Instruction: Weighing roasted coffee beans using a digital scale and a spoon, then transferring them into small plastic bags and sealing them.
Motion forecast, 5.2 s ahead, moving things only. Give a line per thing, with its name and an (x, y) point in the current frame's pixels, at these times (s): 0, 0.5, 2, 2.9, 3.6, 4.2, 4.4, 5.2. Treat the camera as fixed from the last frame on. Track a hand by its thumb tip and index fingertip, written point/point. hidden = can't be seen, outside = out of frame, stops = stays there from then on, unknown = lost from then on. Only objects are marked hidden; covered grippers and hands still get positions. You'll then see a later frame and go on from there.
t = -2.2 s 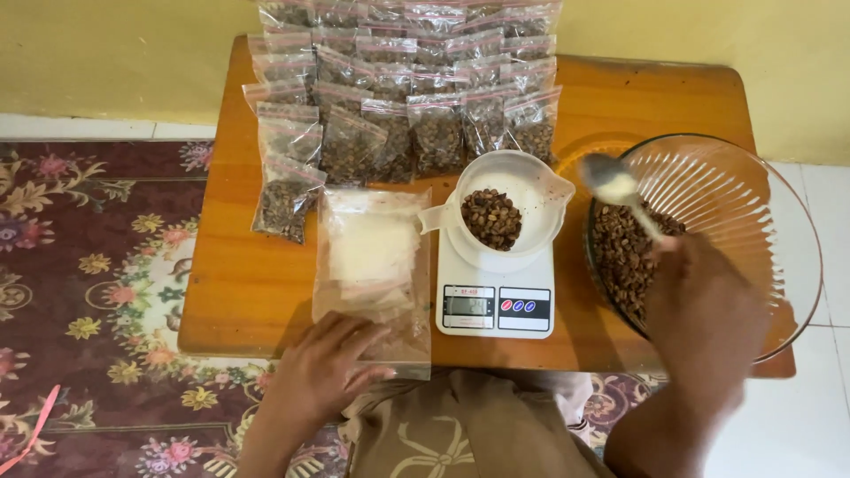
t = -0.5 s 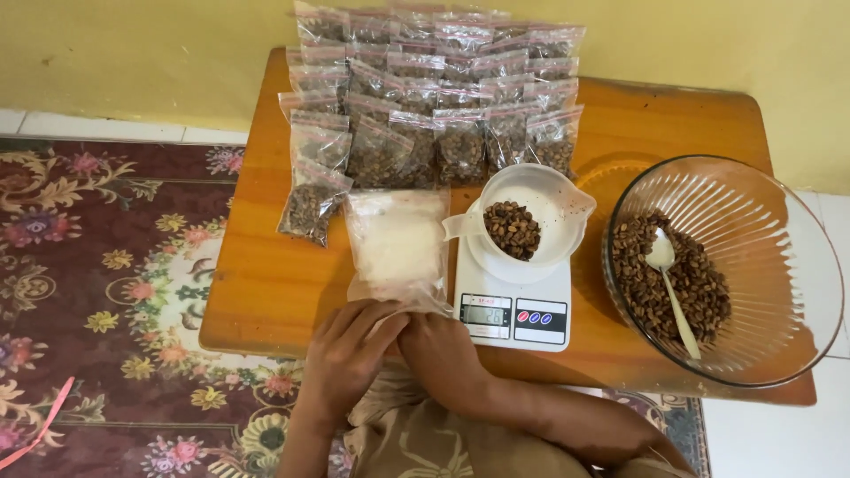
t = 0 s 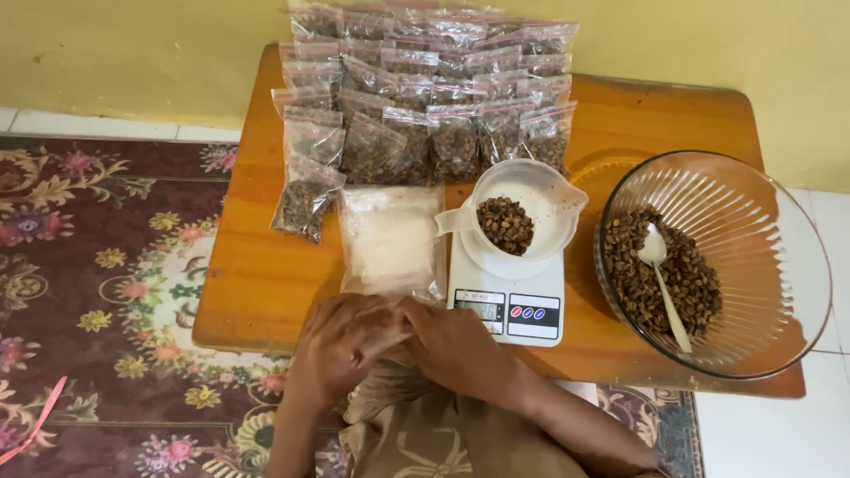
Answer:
small clear zip bag: (388, 336) (465, 290) (473, 314) (455, 308) (469, 311) (465, 314) (467, 319) (484, 356)
left hand: (387, 341)/(386, 319) (367, 340)/(372, 320) (467, 327)/(471, 316) (463, 321)/(457, 311) (439, 318)/(435, 299) (432, 338)/(450, 306) (434, 337)/(452, 308) (445, 305)/(446, 297)
right hand: (404, 343)/(406, 316) (465, 303)/(460, 293) (489, 327)/(485, 309) (476, 328)/(469, 293) (500, 320)/(507, 318) (497, 333)/(501, 322) (495, 348)/(491, 340) (519, 343)/(537, 326)

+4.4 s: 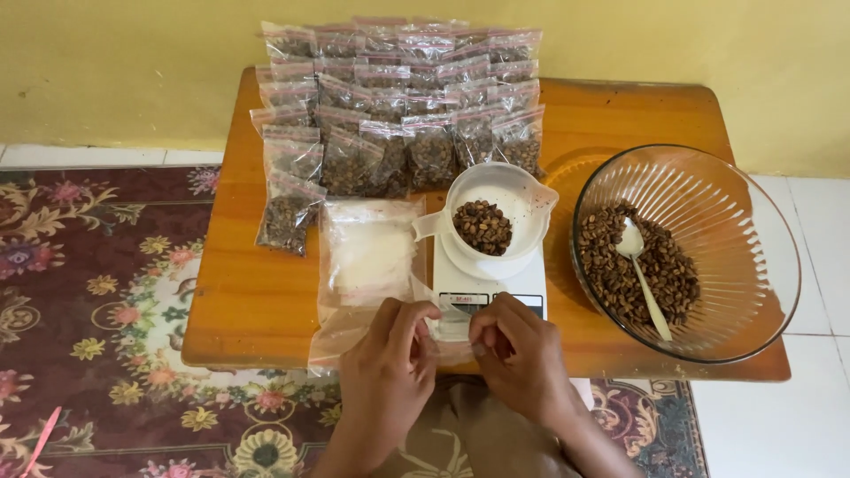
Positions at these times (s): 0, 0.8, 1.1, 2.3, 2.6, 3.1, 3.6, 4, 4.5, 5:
clear plastic measuring cup: (497, 216) (497, 216) (497, 216) (497, 216) (497, 216) (497, 216) (494, 211) (464, 180) (455, 151) (457, 143)
small clear zip bag: (449, 321) (468, 357) (452, 324) (472, 322) (483, 332) (513, 320) (575, 271) (564, 228) (500, 218) (497, 215)
left hand: (418, 341)/(433, 311) (427, 309)/(428, 302) (398, 296)/(403, 295) (492, 387)/(465, 274) (500, 362)/(496, 291) (461, 294)/(458, 231) (462, 217)/(445, 183) (416, 177)/(421, 152) (432, 110)/(434, 87) (456, 99)/(425, 90)
right hand: (479, 349)/(474, 341) (502, 343)/(518, 325) (500, 351)/(493, 335) (516, 339)/(508, 336) (520, 346)/(514, 332) (539, 329)/(541, 324) (600, 282)/(615, 266) (588, 232)/(590, 223) (527, 210)/(540, 191) (524, 211)/(534, 190)

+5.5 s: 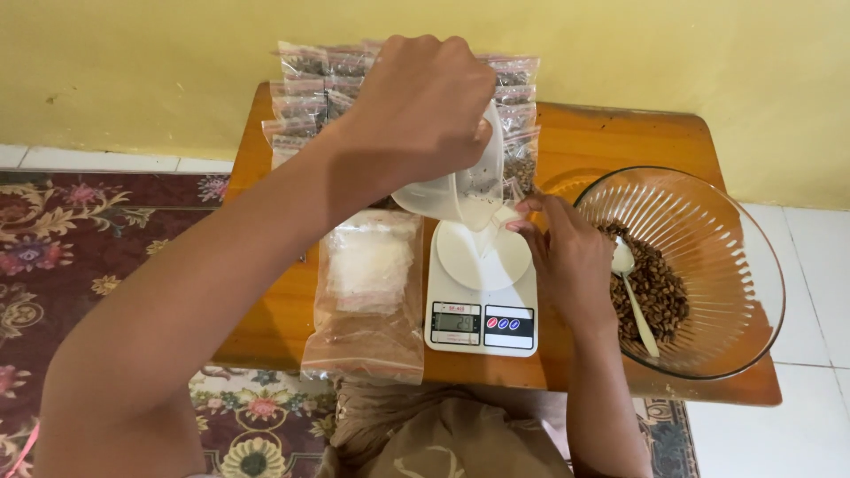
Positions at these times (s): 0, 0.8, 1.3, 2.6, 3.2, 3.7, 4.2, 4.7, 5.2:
clear plastic measuring cup: (456, 162) (468, 157) (479, 159) (490, 154) (494, 152) (501, 146) (509, 146) (506, 154) (502, 154)
left hand: (469, 120)/(440, 109) (488, 105)/(489, 100) (524, 113)/(531, 99) (563, 108)/(565, 108) (572, 111)/(567, 118) (589, 103)/(588, 117) (586, 133)/(584, 135) (595, 148)/(579, 147) (585, 158)/(571, 150)
right hand: (516, 224)/(529, 205) (518, 222)/(528, 207) (517, 222)/(530, 207) (513, 223)/(525, 212) (514, 226)/(534, 204) (523, 230)/(535, 214) (524, 227)/(542, 234) (526, 230)/(542, 238) (531, 234)/(545, 241)

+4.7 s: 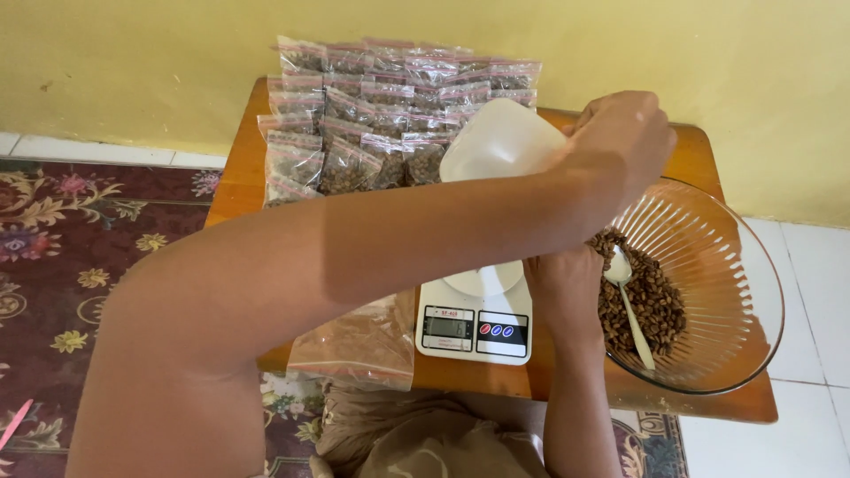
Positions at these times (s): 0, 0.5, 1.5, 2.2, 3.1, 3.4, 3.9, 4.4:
clear plastic measuring cup: (505, 157) (501, 156) (486, 168) (474, 225) (469, 243) stops
small clear zip bag: hidden hidden (501, 237) (546, 211) (489, 208) (492, 208) (492, 219) (488, 222)
left hand: (594, 154)/(578, 152) (584, 163)/(570, 155) (520, 107)/(512, 131) (425, 212)/(437, 189) (498, 226)/(490, 211) (499, 217)/(490, 205) (471, 200)/(471, 192) (464, 196)/(465, 183)
right hand: (522, 234)/(538, 243) (527, 238)/(541, 245) (515, 229)/(528, 224) (574, 189)/(588, 189) (502, 190)/(557, 146) (503, 198)/(500, 193) (522, 203)/(505, 203) (537, 209)/(526, 206)

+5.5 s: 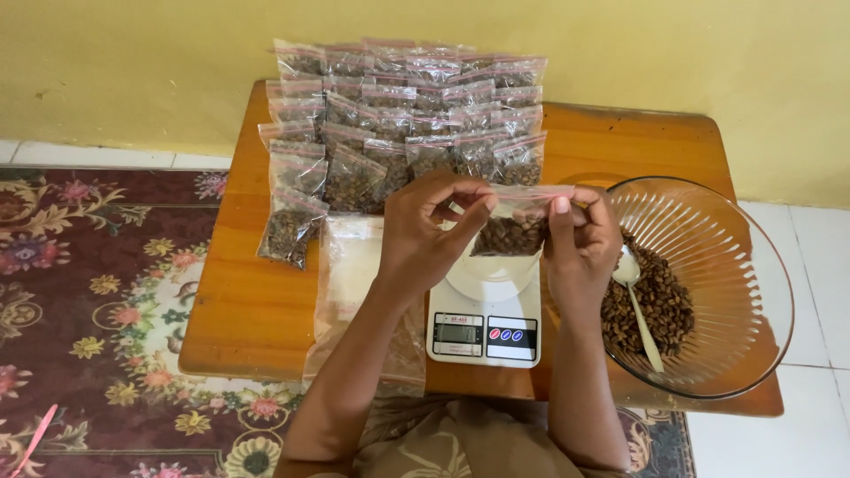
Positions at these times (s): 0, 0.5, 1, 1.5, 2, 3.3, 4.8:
small clear zip bag: (515, 220) (516, 219) (518, 220) (520, 221) (521, 222) (514, 219) (487, 220)
left hand: (495, 199)/(492, 189) (508, 197)/(507, 185) (527, 204)/(523, 187) (540, 204)/(526, 190) (544, 207)/(533, 189) (528, 197)/(530, 184) (529, 268)/(456, 205)
right hand: (565, 197)/(558, 191) (565, 197)/(558, 192) (565, 198)/(555, 194) (563, 198)/(555, 191) (559, 199)/(553, 193) (550, 195)/(545, 187) (530, 218)/(524, 211)

